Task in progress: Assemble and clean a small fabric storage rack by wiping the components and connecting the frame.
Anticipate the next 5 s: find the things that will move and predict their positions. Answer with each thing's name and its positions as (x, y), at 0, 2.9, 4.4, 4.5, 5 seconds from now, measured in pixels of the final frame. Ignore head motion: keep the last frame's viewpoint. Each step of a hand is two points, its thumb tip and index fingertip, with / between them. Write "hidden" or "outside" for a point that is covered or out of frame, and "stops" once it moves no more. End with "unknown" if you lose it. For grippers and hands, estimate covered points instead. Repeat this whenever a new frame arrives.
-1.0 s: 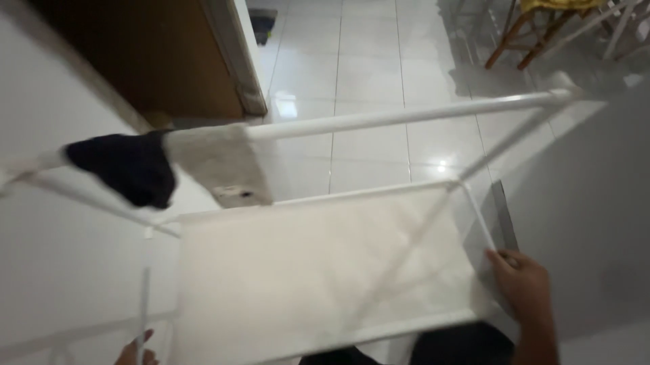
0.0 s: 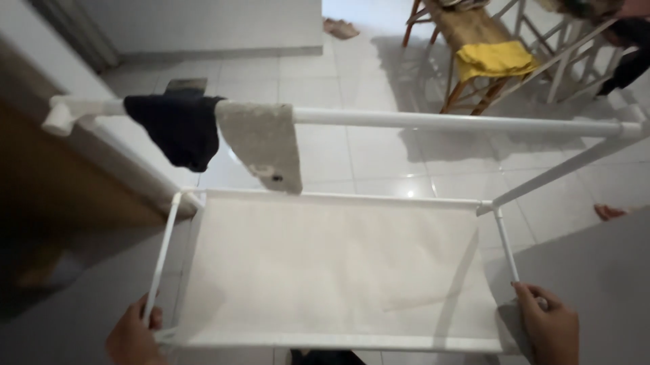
white pipe rack with fabric shelves: (340, 269) (560, 102) (567, 87) (568, 86) (573, 90)
dark navy sock: (180, 128) outside outside outside outside
small gray wiping cloth: (513, 324) (527, 154) (528, 101) (529, 101) (527, 108)
left hand: (144, 314)/(150, 299) (564, 37)/(572, 41) (573, 49)/(577, 53) (574, 47)/(579, 53) (581, 50)/(587, 55)
right hand: (521, 286)/(518, 295) (544, 158)/(539, 159) (549, 107)/(541, 111) (549, 106)/(543, 110) (548, 112)/(539, 117)

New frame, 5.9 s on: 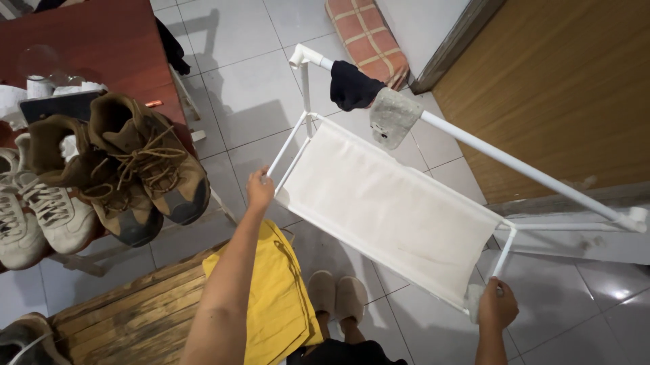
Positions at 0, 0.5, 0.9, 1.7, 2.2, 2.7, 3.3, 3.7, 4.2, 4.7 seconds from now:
white pipe rack with fabric shelves: (388, 211) (387, 209) (388, 211) (389, 207) (387, 202) (387, 204) (388, 200) (397, 201) (395, 201) (394, 208)
small gray wiping cloth: (474, 300) (423, 252) (360, 236) (326, 192) (407, 217) (405, 192) (349, 147) (304, 185) (320, 202) (374, 192)
left hand: (266, 177)/(267, 166) (302, 242)/(297, 235) (326, 215)/(324, 215) (328, 222)/(328, 222) (326, 218)/(317, 216) (323, 217)/(308, 217) stops
right hand: (497, 277)/(493, 282) (430, 241)/(436, 235) (366, 244)/(356, 232) (322, 209)/(310, 202) (409, 233)/(393, 213) (406, 210)/(392, 197) (349, 159)/(334, 148) (310, 191)/(297, 191) (325, 199)/(314, 199) (376, 195)/(368, 189)

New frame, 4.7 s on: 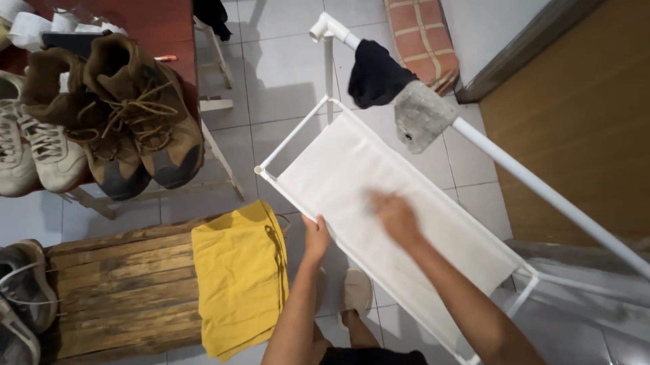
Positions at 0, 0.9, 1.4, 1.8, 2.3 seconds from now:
small gray wiping cloth: (376, 201) (457, 243) (427, 317) (407, 296) (359, 234)
left hand: (318, 213)/(303, 207) (312, 213)/(295, 211) (311, 215)/(300, 211) (313, 211)/(301, 205) (275, 246)/(279, 246)
right hand: (376, 205)/(369, 196) (458, 261)/(461, 238) (427, 333)/(418, 306) (404, 306)/(405, 290) (363, 246)/(358, 231)

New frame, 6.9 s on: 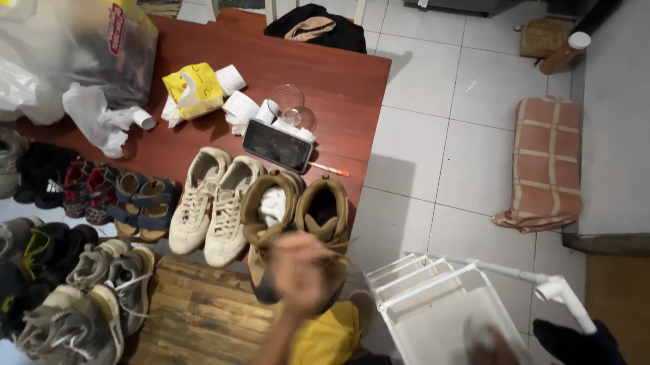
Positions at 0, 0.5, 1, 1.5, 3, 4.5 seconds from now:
white pipe rack with fabric shelves: (452, 330) outside outside outside outside outside
small gray wiping cloth: (481, 339) (469, 264) (392, 301) (394, 311) outside outside
left hand: (314, 254)/(327, 246) (392, 300)/(387, 268) (388, 311)/(396, 279) (374, 283)/(390, 278) outside outside
right hand: (481, 330)/(494, 315) (475, 275)/(471, 256) (396, 314)/(393, 294) (402, 317)/(393, 297) outside outside

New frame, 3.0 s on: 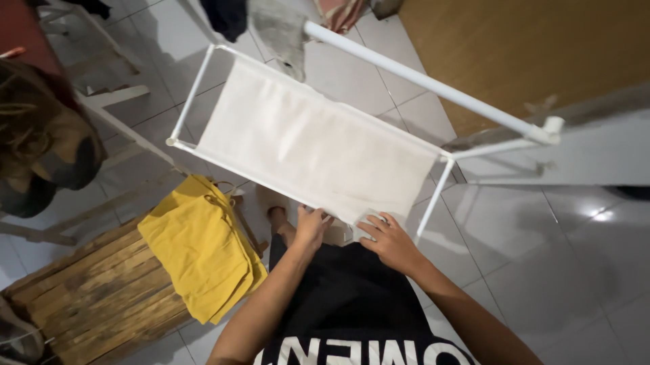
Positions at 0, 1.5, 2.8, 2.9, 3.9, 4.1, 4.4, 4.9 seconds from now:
white pipe rack with fabric shelves: (315, 144) (310, 153) (311, 151) (312, 152) (307, 159) (308, 161) (310, 158) (323, 156)
small gray wiping cloth: (366, 225) (444, 182) (426, 245) (425, 246) (437, 180) (431, 152) (368, 124) (221, 45)
left hand: (325, 209)/(303, 201) (344, 218)/(319, 208) (344, 217)/(316, 205) (343, 219)/(316, 206) (329, 219)/(314, 207) (280, 202)/(272, 199) (261, 188)/(250, 185) (273, 178)/(263, 172)
right hand: (365, 243)/(362, 241) (446, 197)/(446, 177) (421, 249)/(427, 234) (426, 245)/(431, 232) (438, 188)/(453, 172) (431, 158)/(437, 144) (366, 133)/(374, 118) (234, 58)/(227, 39)

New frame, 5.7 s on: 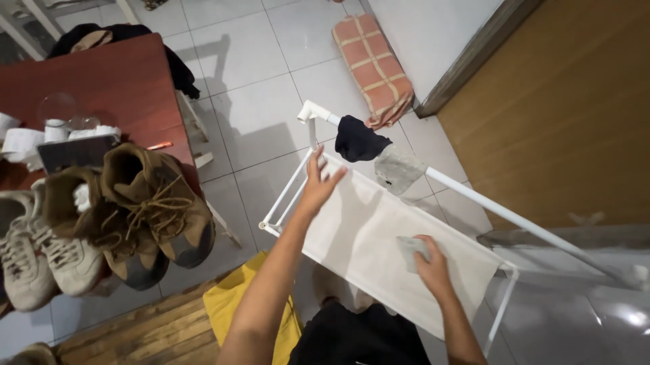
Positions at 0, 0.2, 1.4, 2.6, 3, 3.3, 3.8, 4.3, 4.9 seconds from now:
dark navy sock: (359, 140) (359, 143) (401, 303) (413, 309) (415, 322) (398, 326) (349, 329) (243, 326) (201, 309)
small gray wiping cloth: (412, 250) (388, 244) (386, 265) stops
left hand: (350, 170)/(326, 150) (353, 156)/(336, 140) (402, 297)/(393, 286) (405, 291)/(394, 283) (414, 312)/(393, 288) (379, 300)/(356, 285) (334, 310)/(334, 302) (241, 322)/(242, 317) (199, 308)/(194, 313)
right hand: (415, 253)/(416, 234) (395, 256)/(384, 240) (435, 257)/(384, 253) (424, 271)/(407, 267) (413, 295)/(404, 277) (413, 314)/(400, 306) (373, 327)/(346, 334) (323, 322)/(302, 320) (335, 302)/(321, 297)

